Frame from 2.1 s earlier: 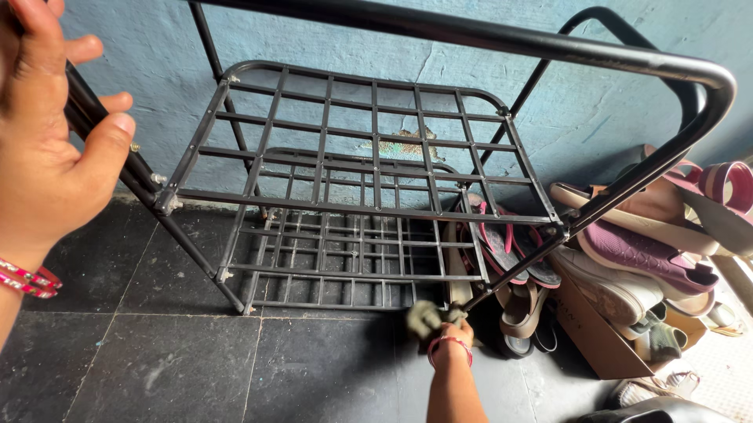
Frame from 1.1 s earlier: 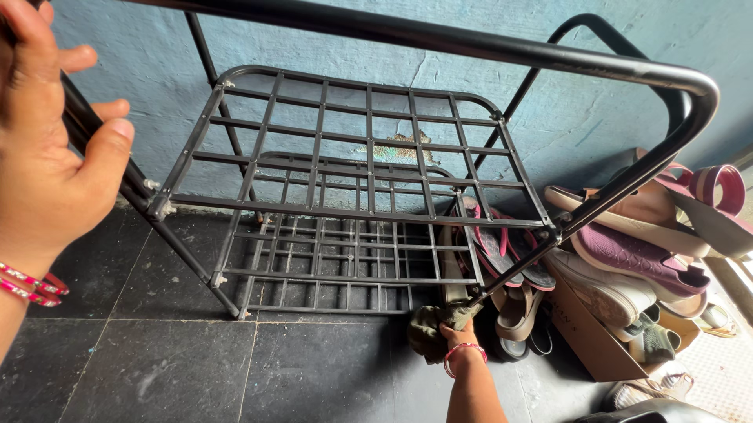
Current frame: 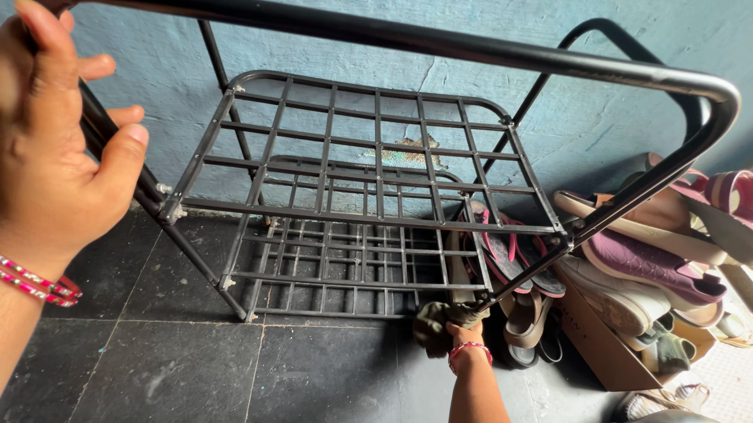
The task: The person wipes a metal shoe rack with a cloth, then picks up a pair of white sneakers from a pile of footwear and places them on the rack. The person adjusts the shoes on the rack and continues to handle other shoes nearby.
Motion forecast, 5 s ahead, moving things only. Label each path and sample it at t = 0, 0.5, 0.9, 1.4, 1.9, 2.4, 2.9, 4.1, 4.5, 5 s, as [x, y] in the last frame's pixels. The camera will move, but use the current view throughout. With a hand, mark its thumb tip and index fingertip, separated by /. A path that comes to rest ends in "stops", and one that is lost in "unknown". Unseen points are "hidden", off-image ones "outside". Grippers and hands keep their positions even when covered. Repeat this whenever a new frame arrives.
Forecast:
black metal shoe rack: [376, 200] [377, 200] [378, 199] [378, 201] [376, 206] [367, 192] [361, 201] [349, 198] [349, 201] [373, 197]
olive green cloth: [438, 324] [386, 311] [420, 330] [411, 321] stops
left hand: [133, 121]/[44, 30] [140, 121]/[47, 30] [142, 124]/[49, 32] [138, 127]/[40, 27] [379, 339]/[399, 333] [457, 297]/[457, 308] [470, 289]/[469, 299] [442, 312]/[442, 315] [456, 298]/[457, 302] [404, 302]/[411, 293]
right hand: [448, 323]/[467, 311] [396, 305]/[407, 292] [433, 316]/[441, 310] [425, 309]/[430, 298] [479, 357]/[470, 343] [492, 296]/[485, 286] [484, 300]/[483, 298] [481, 320]/[475, 308] [474, 306]/[477, 297] [458, 298]/[449, 278]

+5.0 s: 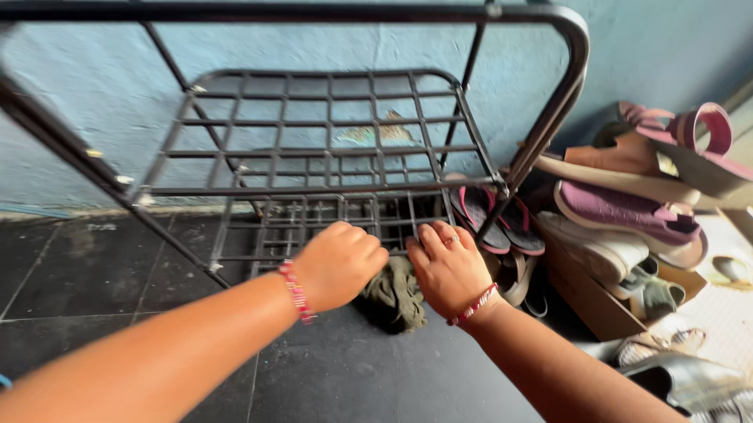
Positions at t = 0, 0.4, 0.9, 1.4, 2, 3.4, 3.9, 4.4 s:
black metal shoe rack: [324, 174] [324, 174] [324, 174] [324, 174] [329, 165] [311, 207] [325, 226] [364, 222]
olive green cloth: [394, 294] [394, 294] [394, 294] [394, 279] [393, 289] [512, 318] [529, 367] outside
left hand: [366, 267]/[372, 259] [248, 231]/[246, 170] [238, 250]/[243, 184] [79, 90]/[1, 10] [30, 47]/[19, 21] [192, 72]/[148, 104] [250, 89]/[122, 101] [258, 102]/[224, 61]
right hand: [422, 261]/[414, 243] [389, 222]/[391, 170] [350, 267]/[327, 249] [386, 319]/[391, 280] [383, 326]/[394, 305] [499, 297]/[483, 262] [505, 354]/[465, 307] outside/[384, 398]

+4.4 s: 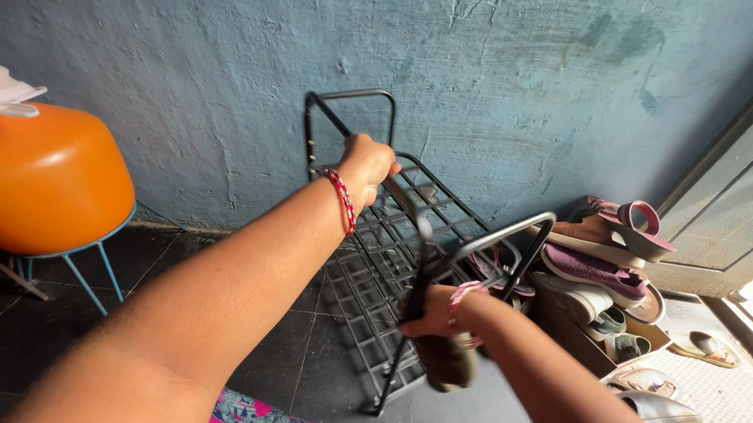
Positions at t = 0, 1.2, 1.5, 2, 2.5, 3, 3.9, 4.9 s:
black metal shoe rack: [406, 241] [401, 254] [402, 254] [402, 249] [402, 249] [397, 248] [397, 225] [379, 222]
olive green cloth: [442, 352] [526, 266] [455, 239] [403, 282] [540, 305] [510, 314] [365, 308] [365, 242]
left hand: [386, 159]/[369, 146] [361, 177]/[346, 152] [363, 177]/[347, 152] [360, 178]/[342, 151] [356, 181]/[340, 153] [350, 155]/[345, 130] [322, 173]/[261, 159] [309, 181]/[294, 178]
right hand: [405, 334]/[412, 321] [541, 250]/[547, 229] [456, 249]/[465, 232] [423, 301]/[401, 294] [499, 283]/[510, 234] [485, 278]/[494, 254] [359, 245]/[376, 249] [375, 250]/[376, 225]

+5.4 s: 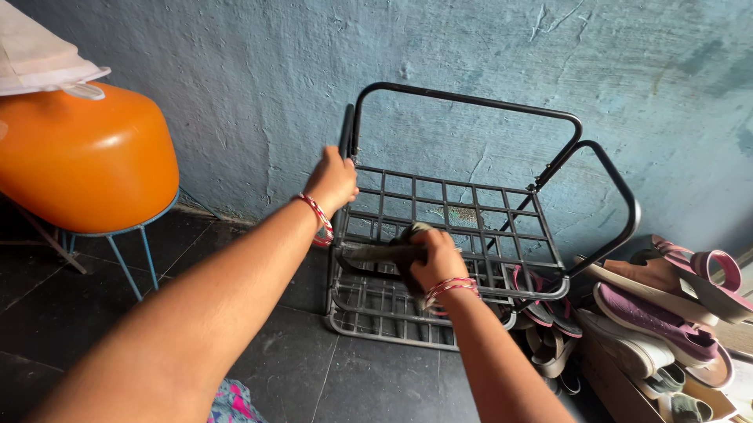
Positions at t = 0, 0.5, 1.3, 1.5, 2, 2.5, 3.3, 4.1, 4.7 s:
black metal shoe rack: [447, 226] [425, 236] [416, 219] [406, 214] [411, 217] [397, 206] [399, 212] [389, 207] [391, 212]
olive green cloth: [406, 256] [405, 192] [339, 215] [362, 203] [350, 196] [326, 195] [318, 278] [336, 299] [330, 306]
left hand: [354, 159]/[345, 160] [330, 146]/[334, 163] [336, 203]/[342, 207] [373, 212]/[357, 200] [343, 190]/[342, 191] [327, 192]/[336, 186] [312, 262]/[317, 266] [319, 288]/[327, 286] [316, 297]/[340, 304]
right hand: [416, 261]/[417, 237] [428, 195]/[437, 182] [355, 179]/[369, 164] [344, 169]/[362, 153] [342, 174]/[356, 157] [349, 186]/[362, 165] [354, 193]/[366, 171] [338, 189]/[349, 164] [337, 186]/[348, 164]

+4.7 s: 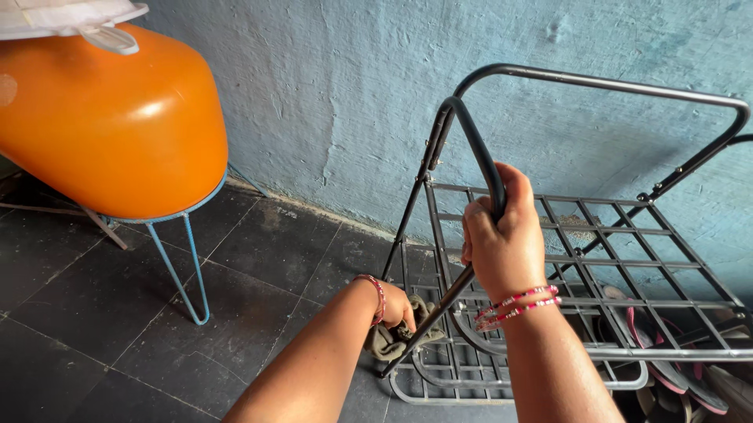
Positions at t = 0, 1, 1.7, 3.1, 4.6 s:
black metal shoe rack: [565, 258] [556, 229] [563, 231] [553, 263] [546, 246]
olive green cloth: [400, 331] [374, 322] [385, 363] outside [656, 374]
left hand: [384, 319]/[411, 329] [386, 344]/[391, 338] [372, 360]/[381, 365] [541, 305]/[536, 268] [515, 282]/[503, 272]
right hand: [473, 205]/[489, 171] [450, 230]/[475, 180] [458, 227]/[480, 178] outside [679, 351]/[659, 335]

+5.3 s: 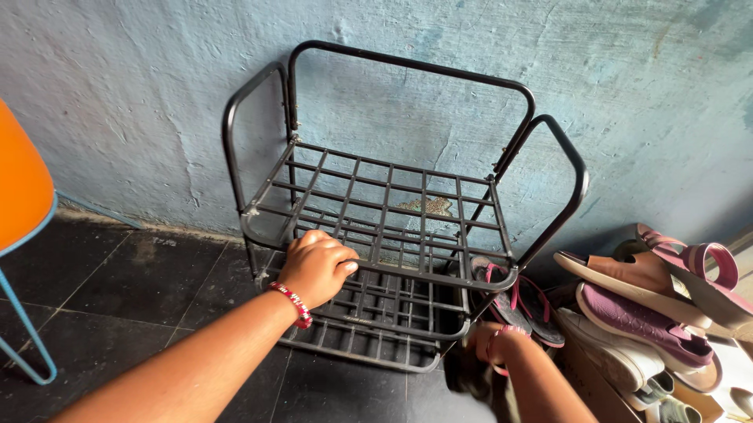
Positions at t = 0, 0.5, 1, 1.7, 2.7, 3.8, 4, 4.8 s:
olive green cloth: [473, 370] [367, 314] [455, 341] outside hidden hidden hidden hidden
left hand: [353, 266]/[355, 259] [349, 269]/[363, 260] [347, 268]/[357, 260] [294, 274]/[305, 262] [328, 259]/[313, 208] [312, 286]/[302, 236] [305, 271]/[307, 251] [312, 266]/[303, 232]
right hand: [483, 357]/[475, 355] [342, 327]/[339, 320] [468, 344]/[451, 336] [574, 363]/[569, 367] [454, 214]/[493, 170] [409, 263]/[450, 242] [401, 274]/[440, 245] [400, 287]/[444, 246]

